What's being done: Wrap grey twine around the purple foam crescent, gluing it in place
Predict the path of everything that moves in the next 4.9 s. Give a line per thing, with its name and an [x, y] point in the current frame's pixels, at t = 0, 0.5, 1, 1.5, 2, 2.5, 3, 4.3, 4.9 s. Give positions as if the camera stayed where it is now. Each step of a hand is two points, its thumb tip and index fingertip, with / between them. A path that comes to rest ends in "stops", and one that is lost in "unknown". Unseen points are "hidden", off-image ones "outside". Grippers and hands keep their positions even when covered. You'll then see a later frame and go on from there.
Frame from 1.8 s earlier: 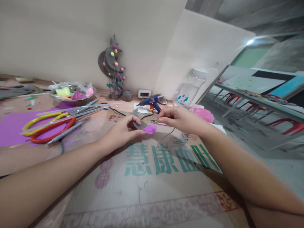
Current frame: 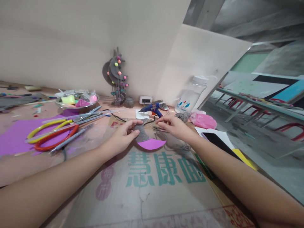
purple foam crescent partly wrapped in twine: [144, 139] [144, 139] [144, 141] [148, 134] [149, 132] stops
grey twine strand: [155, 131] [149, 136] [148, 137] [148, 135] [143, 132] [142, 131] [139, 128] [140, 131] [139, 128]
right hand: [158, 124]/[156, 125] [153, 144]/[143, 133] [150, 135]/[149, 138] [148, 131]/[151, 136] [150, 129]/[152, 133] stops

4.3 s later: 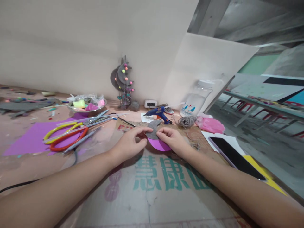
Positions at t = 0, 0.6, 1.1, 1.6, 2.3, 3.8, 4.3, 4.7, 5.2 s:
purple foam crescent partly wrapped in twine: [154, 136] [154, 135] [153, 134] [154, 134] [149, 135] [145, 129] [145, 127] [144, 125] [143, 125]
grey twine strand: [146, 134] [144, 132] [145, 133] [143, 130] [151, 137] [158, 133] [164, 138] [157, 161] [157, 161]
left hand: [145, 139]/[153, 131] [146, 132]/[148, 123] [145, 131]/[145, 137] [143, 125]/[141, 129] [148, 131]/[145, 135] [148, 133]/[147, 133] [150, 129]/[146, 132] [147, 129]/[145, 130] [147, 127]/[145, 129]
right hand: [156, 132]/[158, 137] [157, 132]/[159, 136] [156, 132]/[158, 137] [157, 132]/[159, 136] [156, 137]/[156, 138] [162, 132]/[157, 130] [166, 136]/[165, 138] [180, 144]/[174, 144] [161, 119]/[162, 114]

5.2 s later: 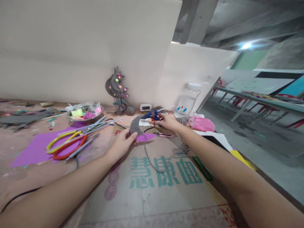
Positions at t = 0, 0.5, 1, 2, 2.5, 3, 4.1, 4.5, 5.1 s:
blue hot glue gun: [153, 116] [161, 115] [166, 135] [164, 137] stops
right hand: [155, 122]/[156, 117] [159, 122]/[158, 122] [161, 139]/[161, 137] unknown

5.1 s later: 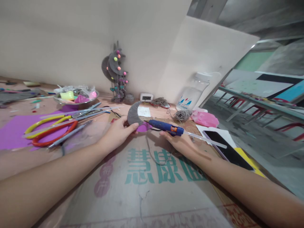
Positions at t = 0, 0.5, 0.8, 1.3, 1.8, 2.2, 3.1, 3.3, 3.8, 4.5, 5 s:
purple foam crescent partly wrapped in twine: [135, 120] [136, 121] [136, 119] [135, 120] [134, 119] [139, 123] [144, 130] [144, 130] [140, 123] [140, 123] [142, 126]
blue hot glue gun: [167, 127] [179, 108] [158, 101] [154, 106] stops
grey twine strand: [152, 156] [152, 156] [152, 156] [152, 156] [148, 133] [160, 139] [161, 133] [160, 132] [156, 126] [154, 134] [150, 139]
left hand: [141, 123]/[140, 121] [141, 123]/[139, 121] [141, 123]/[139, 121] [141, 123]/[139, 122] [140, 123]/[139, 122] [144, 127]/[141, 127] [145, 135]/[146, 135] [146, 134]/[144, 136] [144, 123]/[141, 128] [143, 125]/[142, 120] [140, 121]/[137, 127]
right hand: [160, 130]/[162, 130] [173, 112]/[171, 114] [158, 106]/[159, 106] [160, 116]/[160, 110] [149, 135]/[153, 130] [158, 125]/[158, 126] [160, 123]/[159, 125] [160, 124]/[158, 124] [157, 126]/[159, 132] [159, 134]/[156, 135] [156, 136]/[153, 134]

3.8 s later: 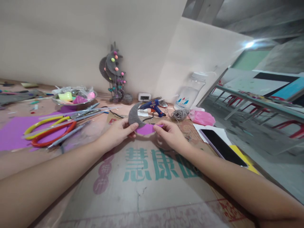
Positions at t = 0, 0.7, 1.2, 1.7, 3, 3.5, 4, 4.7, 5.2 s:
blue hot glue gun: [152, 105] [152, 105] [152, 105] [152, 105] [160, 100] [164, 128] [162, 130] [158, 134] [158, 135]
grey twine strand: [153, 125] [150, 133] [147, 138] [141, 146] [146, 147] stops
left hand: [141, 123]/[138, 127] [140, 124]/[139, 119] [137, 121]/[134, 127] [139, 123]/[135, 128] [136, 120]/[134, 124] stops
right hand: [154, 125]/[156, 131] [155, 133]/[153, 134] [153, 135]/[150, 133] [146, 133]/[145, 136] [157, 107]/[156, 109] [159, 133]/[157, 135] unknown

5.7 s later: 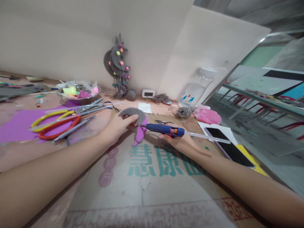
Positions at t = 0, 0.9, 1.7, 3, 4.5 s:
blue hot glue gun: [165, 130] [168, 127] [169, 124] [171, 96] [157, 101]
grey twine strand: [152, 142] [152, 142] [152, 142] [152, 142] [157, 114]
right hand: [158, 134]/[161, 133] [159, 131]/[161, 129] [161, 128]/[163, 127] [167, 102]/[169, 105] [162, 112]/[162, 117]

